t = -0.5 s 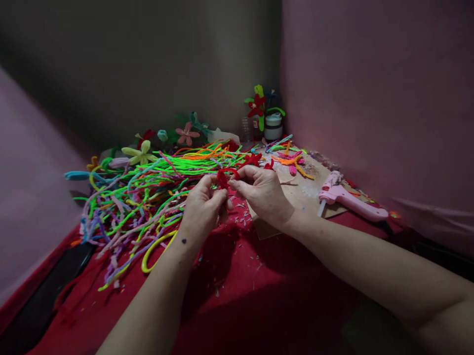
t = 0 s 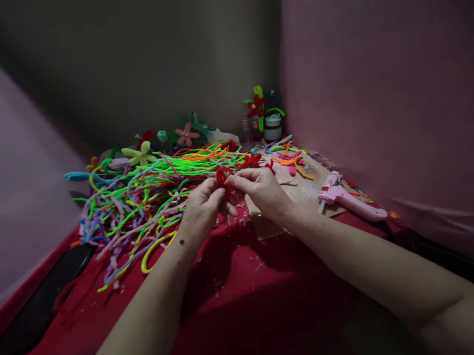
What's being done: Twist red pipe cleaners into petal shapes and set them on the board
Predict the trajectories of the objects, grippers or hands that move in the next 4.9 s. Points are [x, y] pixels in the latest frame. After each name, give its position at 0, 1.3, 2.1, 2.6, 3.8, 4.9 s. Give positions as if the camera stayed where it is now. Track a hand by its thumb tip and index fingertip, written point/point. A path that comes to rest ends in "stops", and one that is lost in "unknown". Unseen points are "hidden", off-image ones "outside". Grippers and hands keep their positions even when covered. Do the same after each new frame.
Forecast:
red pipe cleaner petal: [223, 177] [237, 191] [225, 177] [226, 186] [227, 188] [225, 182]
left hand: [231, 192]/[234, 185] [240, 210]/[240, 207] [235, 191]/[228, 202] [224, 188]/[223, 183] [225, 189]/[224, 191] [225, 185]/[221, 185]
right hand: [229, 180]/[233, 192] [229, 177]/[236, 180] [226, 184]/[230, 187] [230, 193]/[226, 198] [225, 196]/[228, 202] [230, 189]/[233, 199]

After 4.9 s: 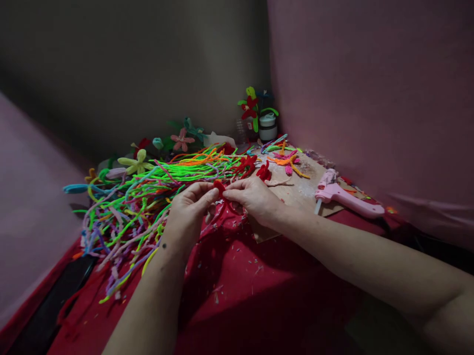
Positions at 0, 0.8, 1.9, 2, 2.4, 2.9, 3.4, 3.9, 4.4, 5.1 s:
red pipe cleaner petal: [220, 187] [220, 193] [220, 194] [221, 193] [221, 192] [220, 191] [217, 196] [219, 193] [219, 198] [223, 203]
left hand: [219, 191]/[216, 190] [225, 194]/[222, 200] [223, 206]/[224, 205] [224, 205]/[225, 203] [224, 199]/[223, 203] [224, 198]/[220, 200] [219, 207]/[215, 201] [223, 200]/[223, 195] [220, 193]/[220, 198] [225, 200]/[220, 207]
right hand: [225, 194]/[229, 204] [230, 198]/[227, 206] [231, 200]/[221, 200] [230, 200]/[222, 199] [223, 197]/[226, 199] [222, 196]/[225, 201] [223, 207]/[224, 204] [226, 206]/[226, 205] [219, 209]/[229, 211] [221, 216]/[228, 218]

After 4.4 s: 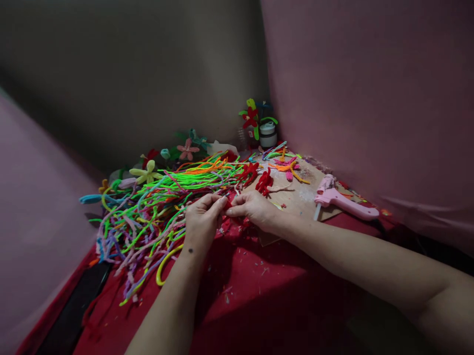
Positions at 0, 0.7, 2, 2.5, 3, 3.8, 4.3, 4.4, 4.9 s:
red pipe cleaner petal: [226, 205] [230, 210] [229, 210] [233, 197] [238, 190] [237, 191] stops
left hand: [227, 200]/[227, 205] [232, 207]/[227, 214] [229, 206]/[227, 211] [236, 210]/[232, 214] [217, 194]/[216, 197] [240, 199]/[238, 203] [236, 201]/[233, 204] stops
right hand: [227, 215]/[236, 217] [228, 222]/[235, 224] [230, 222]/[238, 223] [228, 207]/[239, 211] [232, 196]/[237, 197] [233, 195]/[236, 200] [233, 199]/[235, 200] [234, 200]/[236, 199] [236, 201]/[233, 204]

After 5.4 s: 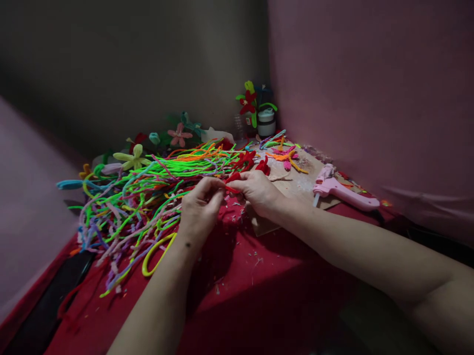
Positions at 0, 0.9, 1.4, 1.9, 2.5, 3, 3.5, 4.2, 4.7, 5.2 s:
red pipe cleaner petal: [233, 180] [232, 182] [226, 181] [234, 177] [232, 179] [223, 175] [220, 172] [265, 174] stops
looped red pipe cleaner piece: [247, 160] [247, 160] [247, 160] [247, 160] [247, 160] [247, 160] [247, 160] [247, 160] [240, 151] [237, 142]
left hand: [224, 191]/[225, 190] [226, 195]/[227, 194] [222, 192]/[222, 193] [223, 191]/[222, 188] [215, 192]/[217, 193] [213, 188]/[216, 187] [214, 188]/[217, 190] [241, 163]/[241, 164] [238, 156]/[235, 163] [240, 150]/[237, 156]
right hand: [228, 188]/[228, 190] [229, 189]/[236, 191] [228, 184]/[230, 190] [227, 179]/[230, 185] [227, 181]/[226, 182] [276, 175]/[274, 175] [283, 174]/[280, 174] [238, 230]/[238, 233] [216, 254]/[218, 253] [207, 253]/[218, 253]

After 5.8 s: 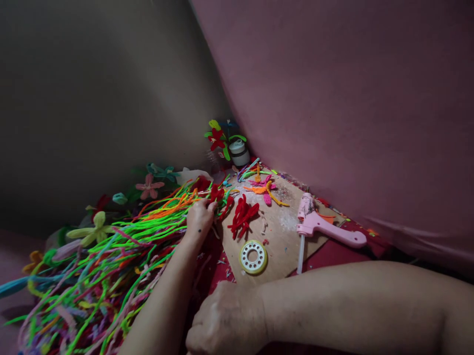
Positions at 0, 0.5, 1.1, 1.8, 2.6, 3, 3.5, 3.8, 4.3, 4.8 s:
red pipe cleaner petal: [249, 214] [250, 213] [244, 208] [249, 216] [246, 227] stops
left hand: [218, 202]/[215, 209] [247, 211]/[237, 213] [244, 216]/[241, 217] [249, 224]/[243, 219] [223, 271]/[229, 273] [221, 276]/[227, 276] [225, 276]/[231, 282] [225, 280]/[236, 281] [227, 282]/[239, 281] [226, 284]/[237, 284]
right hand: outside/[205, 352] outside/[204, 352] outside/[201, 348] outside/[206, 351] outside/[213, 353] outside/[221, 354] outside unknown

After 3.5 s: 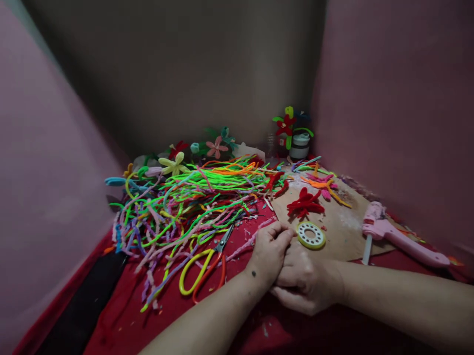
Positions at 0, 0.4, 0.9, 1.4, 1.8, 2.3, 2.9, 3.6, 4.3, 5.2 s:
left hand: [295, 232]/[298, 239] [292, 235]/[301, 240] [293, 238]/[303, 242] [293, 238]/[302, 243] [293, 238]/[303, 241] [292, 239]/[304, 238] [287, 235]/[298, 235] [278, 220]/[284, 219] [190, 205]/[194, 203] [204, 217]/[205, 223]

